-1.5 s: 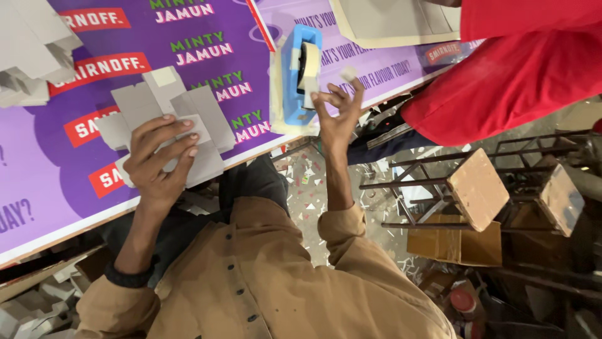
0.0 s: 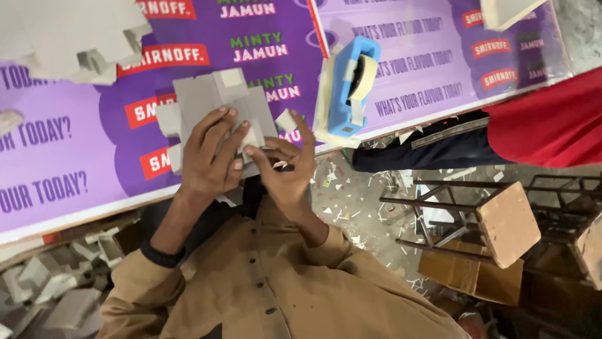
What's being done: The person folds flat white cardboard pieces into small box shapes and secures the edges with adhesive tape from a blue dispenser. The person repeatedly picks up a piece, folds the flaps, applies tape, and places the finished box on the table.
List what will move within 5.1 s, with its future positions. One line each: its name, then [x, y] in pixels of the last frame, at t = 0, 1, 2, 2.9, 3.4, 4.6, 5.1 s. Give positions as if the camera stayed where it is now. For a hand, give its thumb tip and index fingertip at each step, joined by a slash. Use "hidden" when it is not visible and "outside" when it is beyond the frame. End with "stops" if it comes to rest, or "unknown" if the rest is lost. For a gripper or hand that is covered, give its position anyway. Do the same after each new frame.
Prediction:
small white cardboard box: [235, 118] [225, 118] [223, 115] [219, 111] [225, 113] hidden hidden
white cardboard box blank with flaps: [199, 105] [199, 105] [199, 105] [199, 105] [199, 105] [199, 105] [217, 140]
small piece of adhesive tape: [286, 121] [262, 109] [247, 140] [238, 145] hidden hidden hidden
small piece of adhesive tape: [248, 151] [237, 139] [209, 83] [205, 76] [213, 85] hidden hidden
left hand: [238, 153]/[243, 123] [236, 136]/[230, 122] [228, 153]/[217, 136] [226, 157]/[214, 141] [238, 144]/[236, 130] [203, 176]/[189, 158] unknown
right hand: [246, 148]/[291, 108] [244, 152]/[269, 112] [248, 150]/[257, 128] [236, 143]/[254, 103] [238, 149]/[249, 117] [172, 300]/[140, 252] [256, 156]/[277, 119]

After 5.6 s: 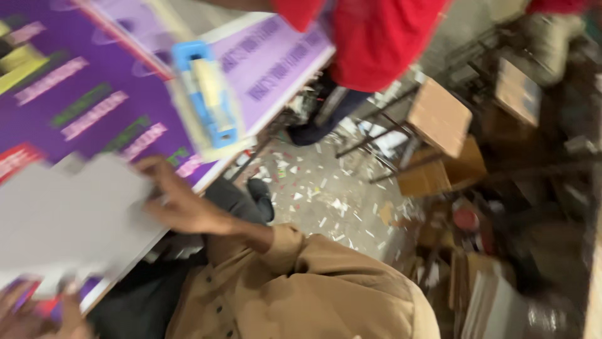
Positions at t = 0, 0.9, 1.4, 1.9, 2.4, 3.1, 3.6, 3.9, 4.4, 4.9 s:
white cardboard box blank with flaps: [71, 221] [49, 248] [83, 235] [45, 205] [39, 205] [47, 203] [25, 206] [30, 206] [28, 203] [26, 201]
small piece of adhesive tape: hidden hidden hidden hidden hidden hidden hidden [214, 117] [226, 88] [258, 111]
small piece of adhesive tape: hidden hidden hidden hidden hidden hidden hidden hidden [209, 121] [235, 143]
right hand: [147, 204]/[140, 170] [137, 291]/[120, 261] [136, 253]/[128, 250] [116, 204]/[116, 205] [108, 211]/[104, 199] [120, 214]/[119, 200] [229, 118]/[225, 112] [214, 124]/[217, 127] [213, 121]/[233, 88] [237, 144]/[252, 109]

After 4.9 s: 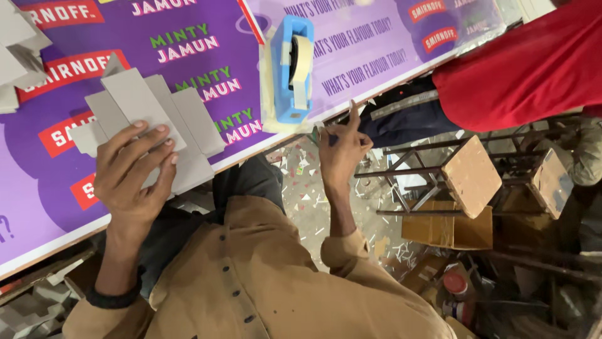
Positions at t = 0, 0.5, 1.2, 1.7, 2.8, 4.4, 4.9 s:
white cardboard box blank with flaps: [141, 111] [147, 121] [139, 132] [160, 142] [139, 141] [173, 151] [158, 162]
small piece of adhesive tape: [354, 103] [220, 96] [188, 119] [179, 120] [155, 176] hidden hidden
small piece of adhesive tape: [320, 125] [185, 155] [164, 159] [170, 153] hidden hidden hidden
left hand: [171, 152]/[169, 144] [176, 174]/[160, 160] [162, 176]/[153, 141] [158, 174]/[153, 154] [145, 178]/[146, 176] [171, 172]/[162, 151] [179, 179]/[166, 160]
right hand: [318, 127]/[352, 99] [188, 152]/[222, 94] [178, 175]/[197, 118] [180, 172]/[186, 119] [186, 185]/[187, 165] [194, 177]/[184, 140] [182, 190]/[188, 150]

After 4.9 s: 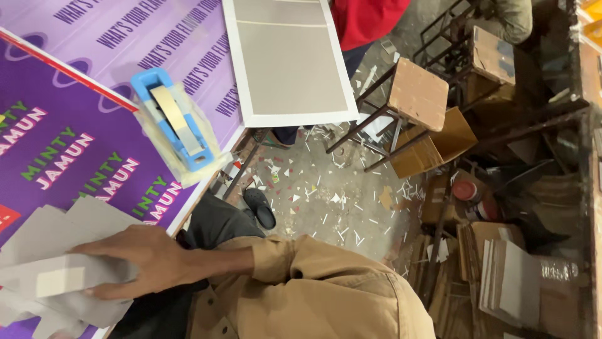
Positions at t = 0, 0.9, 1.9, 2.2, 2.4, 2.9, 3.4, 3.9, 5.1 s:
white cardboard box blank with flaps: [56, 281] [19, 274] [3, 260] outside outside outside outside outside outside
small piece of adhesive tape: hidden hidden hidden hidden hidden hidden [199, 141] [205, 90] [35, 211]
small piece of adhesive tape: hidden hidden hidden hidden hidden hidden hidden [188, 125] [45, 269]
left hand: [99, 278]/[72, 270] [85, 267]/[3, 278] [47, 280]/[15, 274] [54, 271]/[24, 268] [55, 269]/[28, 268] [65, 264]/[42, 266] [63, 263]/[44, 264] [64, 263]/[44, 263] [63, 290]/[23, 273]
right hand: [94, 293]/[79, 253] [80, 256]/[78, 256] [84, 250]/[76, 243] [85, 254]/[77, 245] [75, 258]/[68, 251] [206, 126]/[203, 123] [205, 149]/[214, 152] [188, 127]/[204, 87] [49, 271]/[40, 205]

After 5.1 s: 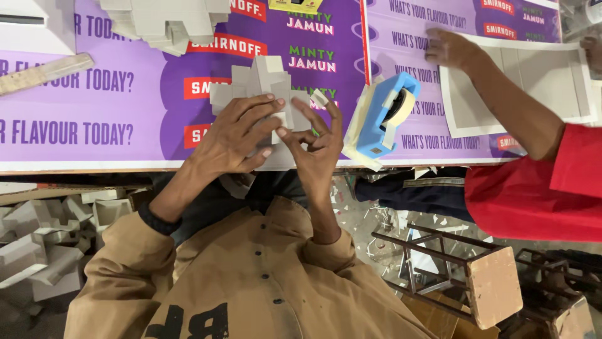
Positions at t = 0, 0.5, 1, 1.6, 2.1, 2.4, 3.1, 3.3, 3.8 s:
white cardboard box blank with flaps: [271, 99] [273, 98] [255, 108] [273, 103] [276, 102] [275, 106] [275, 107] [280, 105] [290, 97]
small piece of adhesive tape: [320, 97] [306, 104] [311, 110] [298, 116] [293, 152] [284, 141] hidden hidden hidden
small piece of adhesive tape: [279, 127] [284, 126] [280, 104] [275, 74] [277, 74] [275, 78] [273, 79] [277, 75] [303, 65]
left hand: [274, 148]/[281, 120] [267, 127]/[285, 110] [236, 129]/[222, 119] [270, 140]/[267, 131] [271, 146]/[271, 136] [273, 156]/[273, 136] [285, 143]/[289, 126] [283, 142]/[292, 129] [248, 179]/[260, 163]
right hand: [281, 131]/[321, 96] [276, 140]/[298, 115] [266, 151]/[315, 107] [273, 145]/[307, 106] [291, 149]/[293, 138] [282, 141]/[309, 112] [277, 143]/[315, 111] [282, 150]/[328, 117] [285, 121]/[309, 92]

